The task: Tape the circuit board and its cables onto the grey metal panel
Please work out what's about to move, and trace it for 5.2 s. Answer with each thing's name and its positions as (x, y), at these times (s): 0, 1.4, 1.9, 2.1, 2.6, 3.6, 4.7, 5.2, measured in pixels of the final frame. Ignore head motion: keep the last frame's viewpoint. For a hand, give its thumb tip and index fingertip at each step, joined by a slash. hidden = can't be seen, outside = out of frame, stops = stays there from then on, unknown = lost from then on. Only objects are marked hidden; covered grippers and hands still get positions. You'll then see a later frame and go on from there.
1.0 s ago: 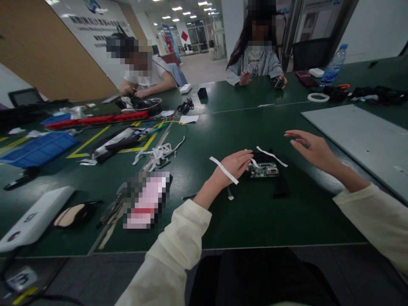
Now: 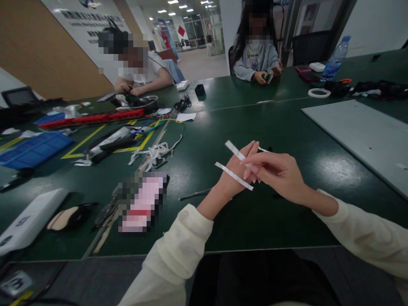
grey metal panel: (367, 138) (367, 138) (375, 138) (378, 139) (366, 142) (301, 162) (268, 171) (258, 173)
circuit board in black frame with cables: (263, 168) (263, 168) (263, 168) (263, 168) (265, 168) (254, 148) (264, 154) (261, 159)
white tape strip: (234, 176) (235, 174) (234, 172) (237, 172) (238, 172) (216, 156) (236, 158) (235, 162)
white tape strip: (237, 152) (241, 174) (240, 172) (242, 171) (243, 172) (220, 155) (239, 156) (238, 160)
left hand: (259, 167)/(261, 145) (264, 181)/(265, 160) (266, 180)/(264, 160) (267, 180)/(265, 159) (269, 179)/(265, 161) (259, 164)/(256, 140) (269, 167)/(265, 149) (266, 170)/(261, 152)
right hand: (249, 171)/(238, 167) (320, 127)/(328, 118) (332, 131)/(342, 129) (329, 133)/(339, 130) (310, 140)/(318, 132) (271, 195)/(261, 173) (302, 149)/(300, 136) (295, 148)/(293, 136)

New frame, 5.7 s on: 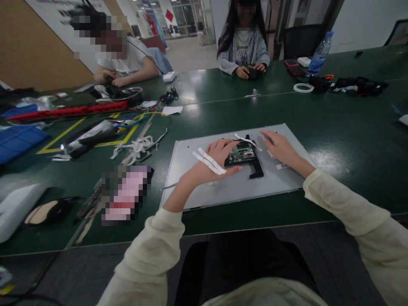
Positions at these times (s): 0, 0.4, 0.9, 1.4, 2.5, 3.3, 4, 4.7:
white tape strip: (207, 162) (219, 154) (225, 146) (228, 149) (229, 152) (220, 154) (245, 204) (245, 204)
white tape strip: (212, 160) (224, 152) (229, 143) (233, 146) (234, 149) (253, 146) (257, 166) (258, 164)
left hand: (240, 168)/(239, 144) (243, 153)/(243, 140) (243, 141)/(245, 134) (242, 144)/(245, 141) (244, 144)/(246, 140) (235, 143)/(238, 137) (264, 184)/(258, 169) (262, 183)/(256, 168)
right hand: (264, 139)/(259, 133) (264, 146)/(257, 144) (261, 149)/(254, 143) (260, 160)/(251, 147) (264, 152)/(256, 149) (267, 151)/(271, 157) (262, 161)/(271, 167) (263, 162)/(270, 160)

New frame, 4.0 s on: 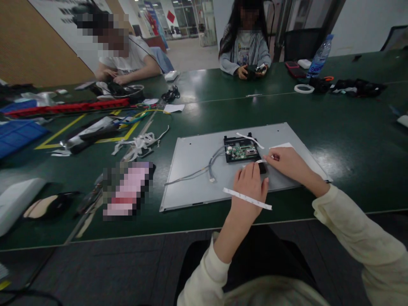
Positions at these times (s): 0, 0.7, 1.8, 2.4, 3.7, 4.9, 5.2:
white tape strip: (247, 199) (248, 194) (243, 205) (251, 148) (203, 157) (199, 159) (200, 160)
left hand: (266, 179)/(261, 165) (265, 179)/(258, 164) (258, 180)/(258, 169) (254, 181)/(256, 163) (202, 175)/(211, 166) (207, 174)/(214, 161) (210, 172)/(214, 161)
right hand: (265, 157)/(274, 163) (265, 159)/(272, 157) (268, 202)/(253, 199) (268, 153)/(259, 153) (219, 161)/(215, 160) (219, 170)/(218, 170) (215, 176)/(215, 173)

